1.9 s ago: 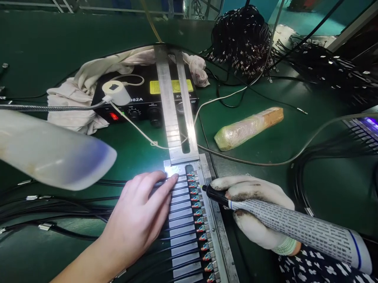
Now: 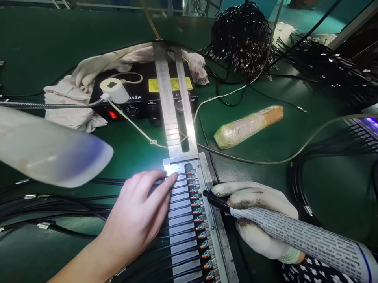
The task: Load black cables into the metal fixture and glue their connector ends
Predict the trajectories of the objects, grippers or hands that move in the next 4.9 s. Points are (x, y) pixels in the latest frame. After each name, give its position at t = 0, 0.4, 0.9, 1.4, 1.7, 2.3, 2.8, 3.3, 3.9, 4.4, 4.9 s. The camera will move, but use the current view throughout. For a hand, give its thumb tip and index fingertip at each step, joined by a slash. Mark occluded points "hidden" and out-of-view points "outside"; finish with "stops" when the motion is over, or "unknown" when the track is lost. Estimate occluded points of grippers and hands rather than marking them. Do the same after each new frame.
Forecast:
glue dispenser syringe with printed wrap and black tip: (292, 230) (293, 235) (291, 233) (288, 228) (299, 241) (298, 252) (300, 255) (295, 249) (298, 249) (301, 267) (301, 266)
right hand: (231, 223)/(228, 206) (236, 219)/(231, 213) (235, 226)/(231, 211) (232, 220)/(229, 206) (242, 236)/(240, 216) (239, 236)/(233, 221) (243, 240)/(236, 225) (241, 238)/(236, 222) (240, 242)/(237, 220) (243, 254)/(237, 233) (248, 249)/(239, 234)

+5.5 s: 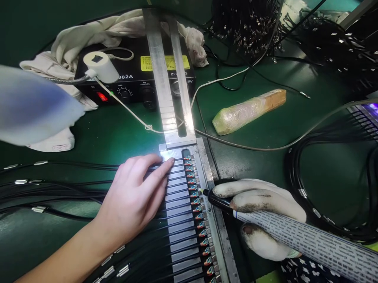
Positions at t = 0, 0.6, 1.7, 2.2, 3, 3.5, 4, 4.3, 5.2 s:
glue dispenser syringe with printed wrap and black tip: (293, 234) (302, 253) (297, 248) (294, 242) (311, 274) (314, 273) (318, 276) (316, 273) outside
right hand: (239, 224)/(233, 211) (251, 242)/(242, 224) (253, 237)/(240, 224) (249, 231)/(238, 218) (261, 259)/(244, 240) (259, 252)/(243, 237) (266, 261)/(246, 242) (262, 259)/(244, 239) (277, 278)/(259, 252)

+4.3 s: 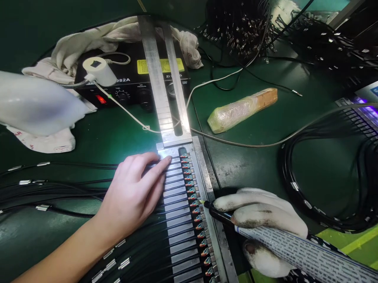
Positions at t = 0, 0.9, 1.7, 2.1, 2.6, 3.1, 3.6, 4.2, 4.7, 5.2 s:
glue dispenser syringe with printed wrap and black tip: (294, 249) (302, 260) (297, 261) (298, 261) (294, 255) (300, 260) (306, 278) (307, 278) (305, 274) (301, 268)
right hand: (248, 241)/(234, 225) (261, 256)/(247, 235) (251, 251)/(238, 236) (254, 255)/(240, 238) (248, 248)/(236, 232) (255, 258)/(244, 237) (258, 269)/(242, 249) (265, 272)/(245, 252) outside/(245, 248) (259, 274)/(242, 239)

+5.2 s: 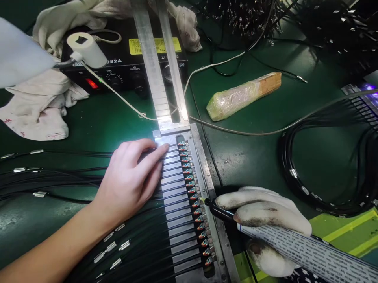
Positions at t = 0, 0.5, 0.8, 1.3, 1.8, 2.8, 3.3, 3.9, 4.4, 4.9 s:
glue dispenser syringe with printed wrap and black tip: (296, 246) (309, 271) (306, 267) (312, 272) (323, 280) (325, 279) outside outside outside outside
right hand: (254, 252)/(238, 221) (263, 269)/(244, 244) (263, 262)/(241, 240) (271, 269)/(243, 242) (265, 264)/(248, 248) (259, 261)/(243, 239) outside/(248, 261) outside/(245, 260) outside/(247, 263) outside/(248, 257)

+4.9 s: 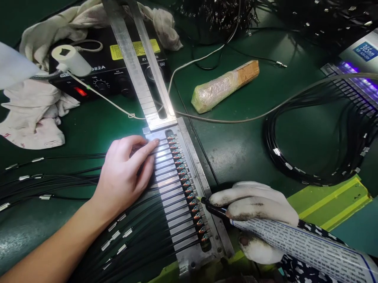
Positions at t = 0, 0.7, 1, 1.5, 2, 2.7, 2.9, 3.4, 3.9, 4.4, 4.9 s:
glue dispenser syringe with printed wrap and black tip: (288, 240) (307, 267) (300, 263) (298, 259) (301, 262) (299, 260) (298, 259) (294, 255) outside (304, 281) outside
right hand: (242, 247)/(229, 222) (259, 262)/(239, 238) (248, 254)/(233, 236) (249, 253)/(233, 234) (253, 257)/(235, 238) (255, 257)/(235, 238) (253, 255)/(236, 236) (246, 248)/(233, 233) outside/(244, 251) (253, 276)/(237, 249) (254, 277)/(237, 251)

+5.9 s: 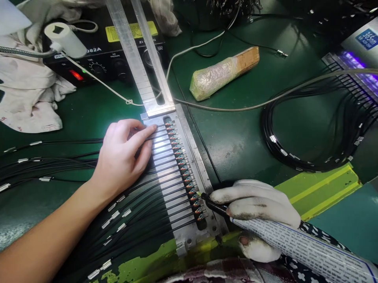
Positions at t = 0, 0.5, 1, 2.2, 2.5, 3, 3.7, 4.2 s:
glue dispenser syringe with printed wrap and black tip: (288, 240) (305, 263) (298, 260) (298, 260) (296, 258) (303, 269) (308, 277) (306, 273)
right hand: (241, 238)/(229, 219) (266, 264)/(241, 237) (250, 256)/(233, 233) (251, 255)/(233, 235) (251, 252)/(232, 231) (257, 262)/(236, 240) (261, 271)/(238, 244) (257, 270)/(237, 242)

